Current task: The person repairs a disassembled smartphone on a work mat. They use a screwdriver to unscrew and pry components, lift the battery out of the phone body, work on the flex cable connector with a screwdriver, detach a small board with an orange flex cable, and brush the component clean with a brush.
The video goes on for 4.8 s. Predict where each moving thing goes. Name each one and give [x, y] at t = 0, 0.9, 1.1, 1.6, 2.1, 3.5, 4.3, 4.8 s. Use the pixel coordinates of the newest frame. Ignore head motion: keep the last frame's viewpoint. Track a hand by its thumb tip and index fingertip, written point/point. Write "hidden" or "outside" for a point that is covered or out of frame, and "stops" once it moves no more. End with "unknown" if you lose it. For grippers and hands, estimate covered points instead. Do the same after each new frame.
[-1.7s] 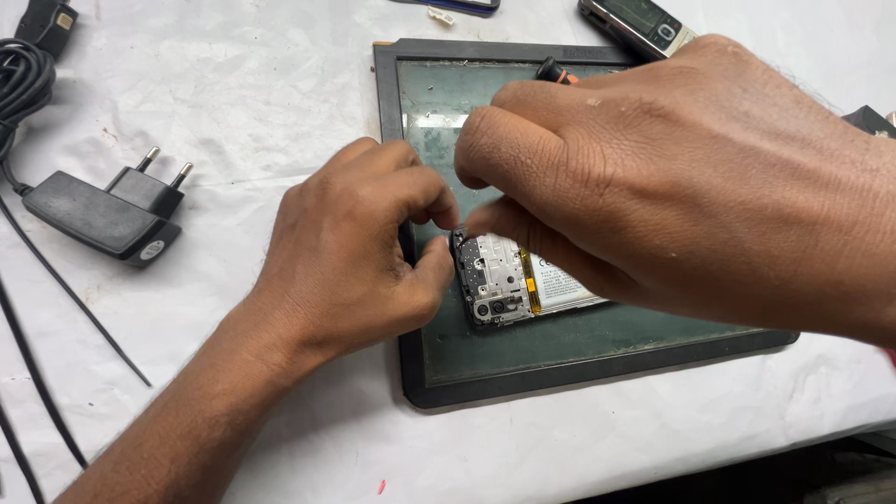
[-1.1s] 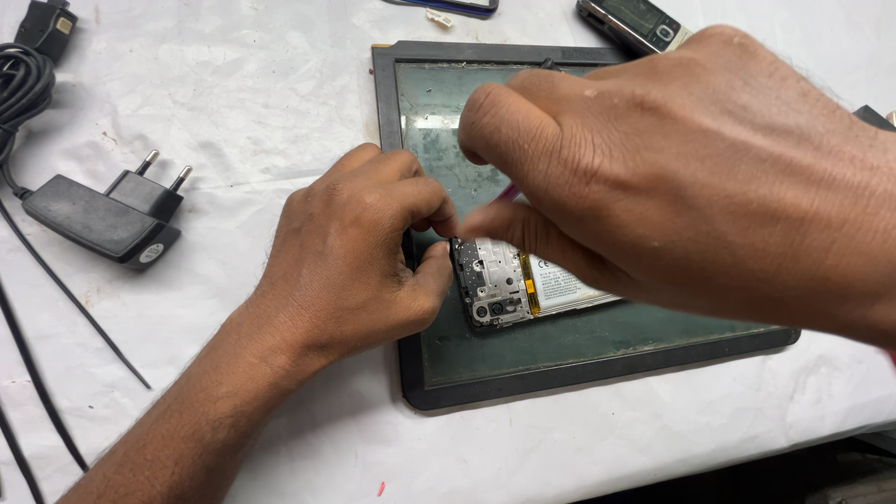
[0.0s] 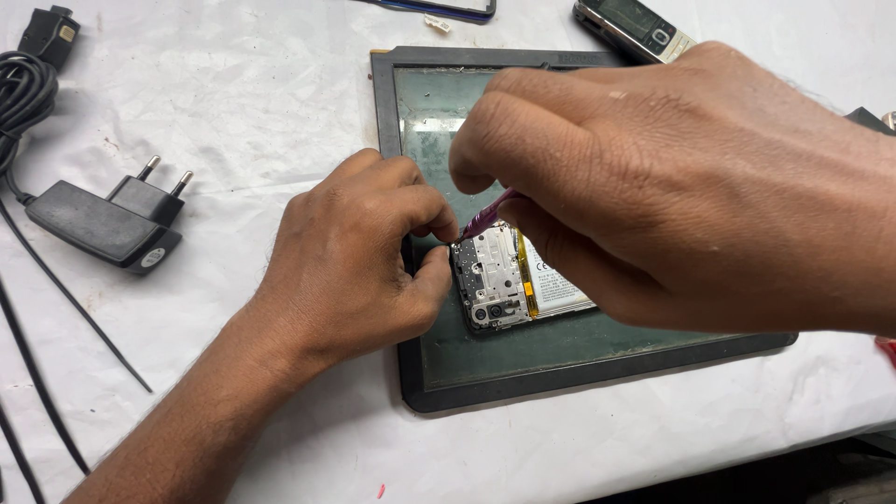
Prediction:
purple precision screwdriver: [490, 214] [613, 132] [603, 140] [659, 116] [614, 201] [582, 218] [604, 163] [630, 132]
silver and black phone cover plate: [491, 281] [491, 281] [491, 281] [491, 281] [480, 282] [475, 282] [433, 206] [493, 157]
left hand: [427, 255]/[433, 252] [415, 149]/[414, 146] [405, 138]/[405, 136] [455, 241]/[442, 181] [485, 337]/[462, 231] [488, 335]/[465, 219] [455, 257]/[407, 155] [501, 194]/[483, 104]
right hand: [532, 205]/[512, 172] [640, 128]/[656, 115] [632, 136]/[647, 128] [691, 112]/[703, 108] [641, 172]/[648, 176] [617, 193]/[603, 185] [648, 146]/[635, 134] [677, 117]/[668, 119]

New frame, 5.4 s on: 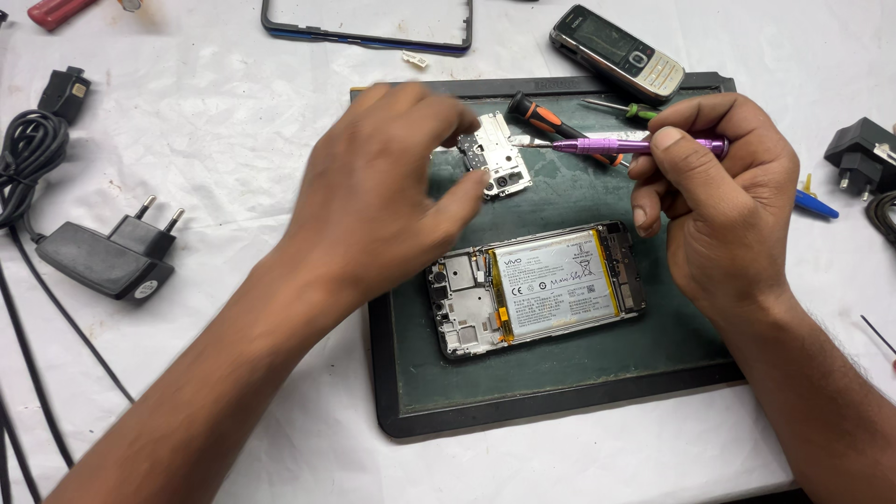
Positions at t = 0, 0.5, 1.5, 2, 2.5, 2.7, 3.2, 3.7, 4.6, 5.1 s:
purple precision screwdriver: [627, 146] [634, 145] [655, 158] [654, 191] [607, 207] [601, 208] [613, 202] [624, 187] [626, 164] [594, 176]
left hand: [476, 177]/[461, 139] [426, 267]/[439, 230] [476, 297]/[470, 281] [473, 262]/[459, 270] [467, 262]/[460, 269] [465, 262]/[459, 269] [452, 294]/[459, 275] [461, 315]/[481, 277] [445, 302]/[480, 270] [474, 304]/[463, 284]
right hand: [671, 134]/[662, 136] [663, 160]/[662, 150] [699, 135]/[678, 156] [716, 147]/[670, 181] [665, 175]/[631, 194] [658, 178]/[625, 187] [676, 161]/[638, 188] [683, 154]/[642, 175] [711, 160]/[649, 157] [668, 181]/[618, 175]

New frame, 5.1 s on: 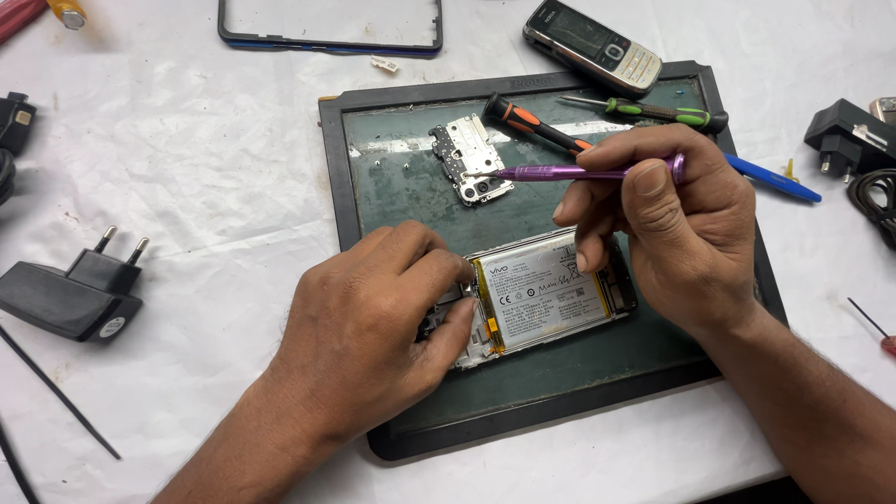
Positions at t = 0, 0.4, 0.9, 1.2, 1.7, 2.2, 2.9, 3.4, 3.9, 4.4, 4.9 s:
purple precision screwdriver: [577, 172] [561, 182] [542, 177] [535, 176] [533, 176] [529, 175] stops
left hand: [464, 309]/[451, 290] [439, 297]/[446, 286] [436, 307]/[445, 293] [440, 301]/[450, 288] [434, 310]/[441, 293] [446, 300]/[437, 286] [445, 295]/[435, 288] [453, 296]/[439, 290] [454, 297]/[446, 288] [457, 294]/[454, 270] [447, 294]/[450, 273]
right hand: [651, 175]/[601, 170] [612, 196]/[569, 179] [591, 203]/[551, 181] [580, 205]/[541, 183] [577, 203]/[538, 182] [572, 204]/[534, 182] [566, 208]/[530, 184] stops

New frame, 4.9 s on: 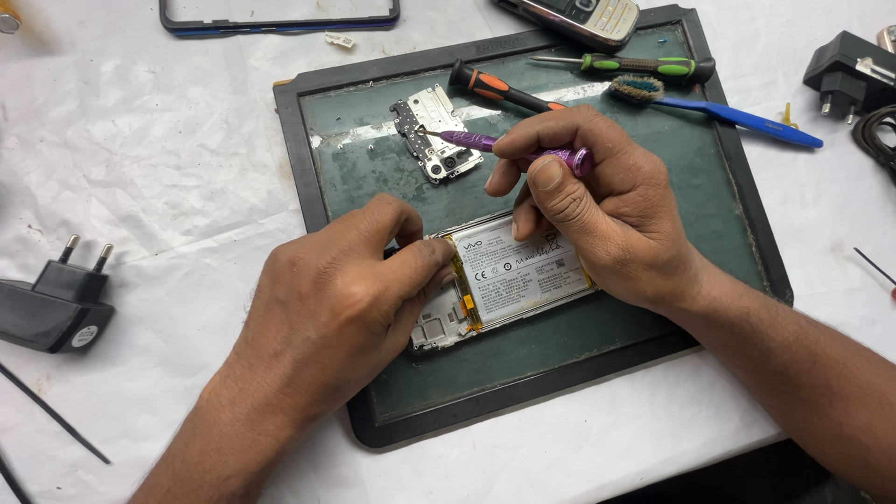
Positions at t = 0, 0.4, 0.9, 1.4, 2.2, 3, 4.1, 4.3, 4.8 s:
purple precision screwdriver: [504, 147] [505, 147] [503, 146] [503, 148] [504, 147] [506, 143] [566, 95] [614, 68] [540, 117]
left hand: [437, 276]/[438, 255] [434, 275]/[447, 264] [436, 293]/[453, 266] [461, 333]/[448, 246] [452, 345]/[422, 340] [449, 335]/[432, 327] [467, 335]/[430, 217] [472, 350]/[443, 217] [450, 351]/[424, 218]
right hand: [545, 175]/[511, 156] [545, 177]/[511, 156] [548, 172]/[514, 152] [548, 174]/[515, 152] [548, 173]/[514, 154] [552, 169]/[515, 147] [608, 108]/[586, 83] [650, 71]/[638, 56] [561, 135]/[571, 118]

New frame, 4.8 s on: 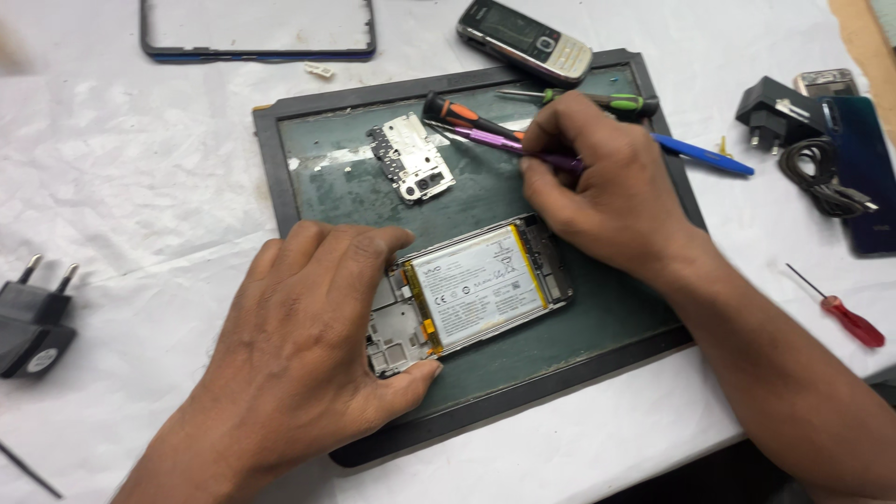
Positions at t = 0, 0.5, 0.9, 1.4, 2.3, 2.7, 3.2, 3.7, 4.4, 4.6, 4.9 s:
purple precision screwdriver: [507, 144] [497, 148] [487, 153] stops
black and orange screwdriver: [490, 125] [490, 125] [496, 121] [500, 119] [506, 102] [561, 95] [532, 166] [525, 188] [470, 123] [464, 124] [473, 142]
left hand: [424, 370]/[399, 239] [435, 363]/[418, 229] [436, 361]/[420, 232] [432, 364]/[418, 233] [426, 370]/[403, 239] [443, 370]/[412, 236] [434, 375]/[416, 239] [435, 375]/[422, 250] [441, 375]/[421, 260] stops
right hand: [528, 161]/[536, 146] [519, 166]/[537, 153] [540, 153]/[551, 125] [543, 143]/[551, 124] [536, 141]/[541, 141] [540, 170]/[543, 143] [508, 231]/[507, 187] [507, 246]/[495, 214] [489, 200]/[460, 163] [482, 199]/[458, 161] [480, 217]/[457, 178]

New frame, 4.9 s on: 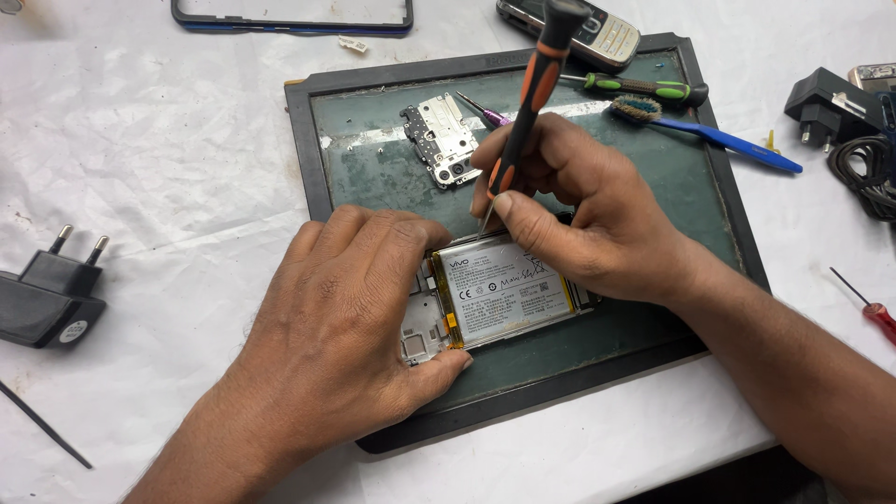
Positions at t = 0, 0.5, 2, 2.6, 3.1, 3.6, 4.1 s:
black and orange screwdriver: [524, 126] [524, 152] [563, 112] [539, 225] [676, 124] [540, 177] [531, 186]
silver phone battery with yellow edges: [505, 288] [505, 288] [505, 288] [510, 288] [555, 118] [526, 108] [527, 114]
left hand: [458, 366]/[439, 248] [460, 364]/[442, 249] [456, 363]/[448, 246] [458, 367]/[449, 243] [394, 289]/[400, 230] [398, 288]/[407, 239] [395, 290]/[404, 243]
right hand: [508, 206]/[486, 165] [503, 228]/[481, 191] [551, 183]/[538, 176] [514, 278]/[505, 254] [592, 127]/[615, 115] [537, 131]/[544, 118] [528, 149]/[535, 134]

